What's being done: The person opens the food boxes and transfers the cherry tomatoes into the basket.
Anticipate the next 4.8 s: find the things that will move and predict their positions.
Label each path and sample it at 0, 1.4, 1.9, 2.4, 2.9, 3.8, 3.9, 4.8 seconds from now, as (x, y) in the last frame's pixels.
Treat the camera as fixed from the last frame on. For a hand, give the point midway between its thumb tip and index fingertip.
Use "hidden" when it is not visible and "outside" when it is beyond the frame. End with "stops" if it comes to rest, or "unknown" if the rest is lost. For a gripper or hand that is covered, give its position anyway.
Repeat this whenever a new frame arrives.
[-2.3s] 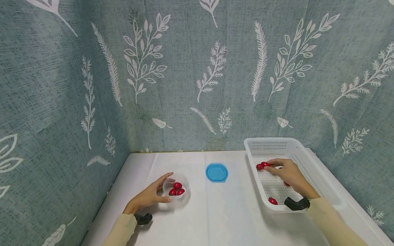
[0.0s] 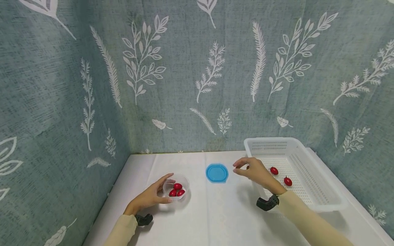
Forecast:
right hand: (228, 168) (184, 181) (178, 185) (172, 188) (172, 187) (174, 193) (174, 193) (174, 197)

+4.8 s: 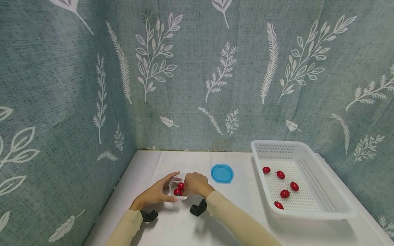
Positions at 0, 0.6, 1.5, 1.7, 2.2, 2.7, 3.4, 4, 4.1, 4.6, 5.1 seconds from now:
red cherry tomato: hidden (182, 187) (194, 181) (199, 178) (211, 174) (226, 170) (243, 165) (258, 165) (260, 165) (270, 168) (276, 171)
right hand: (180, 194) (177, 189) (187, 182) (192, 179) (203, 174) (219, 170) (235, 167) (250, 165) (252, 165) (263, 167) (270, 171)

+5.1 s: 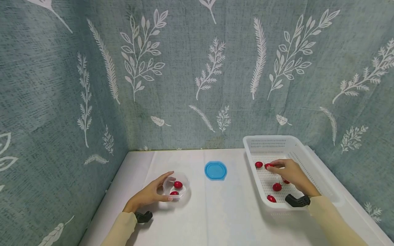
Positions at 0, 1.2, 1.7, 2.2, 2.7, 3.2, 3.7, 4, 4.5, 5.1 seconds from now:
red cherry tomato: (268, 166) (262, 183) stops
right hand: (262, 166) (244, 161) (223, 164) (207, 170) (191, 178) (179, 184) (175, 186) (173, 187) (172, 187) (171, 191)

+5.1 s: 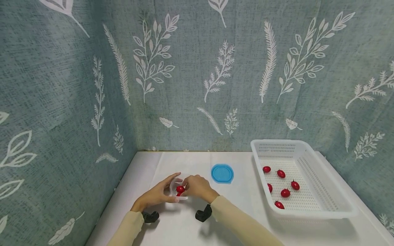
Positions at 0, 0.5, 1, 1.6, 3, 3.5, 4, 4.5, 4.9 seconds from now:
red cherry tomato: (179, 195) (179, 195) (180, 195) (181, 194) (193, 181) (201, 177) (212, 172) (224, 170) (236, 166)
right hand: (177, 191) (178, 194) (177, 195) (177, 196) (186, 182) (195, 177) (206, 172) (218, 170) (229, 167)

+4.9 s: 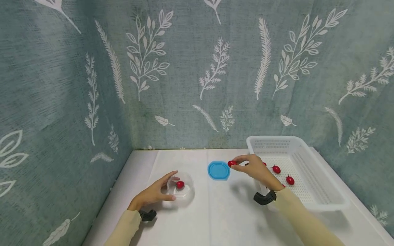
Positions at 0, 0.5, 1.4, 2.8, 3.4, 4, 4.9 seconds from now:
red cherry tomato: (232, 163) (247, 161) (269, 167) (277, 181) stops
right hand: (226, 164) (241, 161) (263, 167) (250, 165) (234, 165) (214, 170) (187, 180)

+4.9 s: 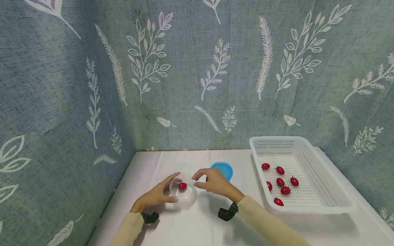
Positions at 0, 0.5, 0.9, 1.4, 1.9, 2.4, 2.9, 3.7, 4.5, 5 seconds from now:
red cherry tomato: (182, 186) (182, 186) (182, 186) (182, 186) (181, 193) (180, 194) (178, 194) (184, 188) (196, 177) (206, 175)
right hand: (189, 181) (182, 187) (179, 186) (177, 187) (174, 190) (176, 196) (174, 195) (179, 188) (190, 179) (199, 176)

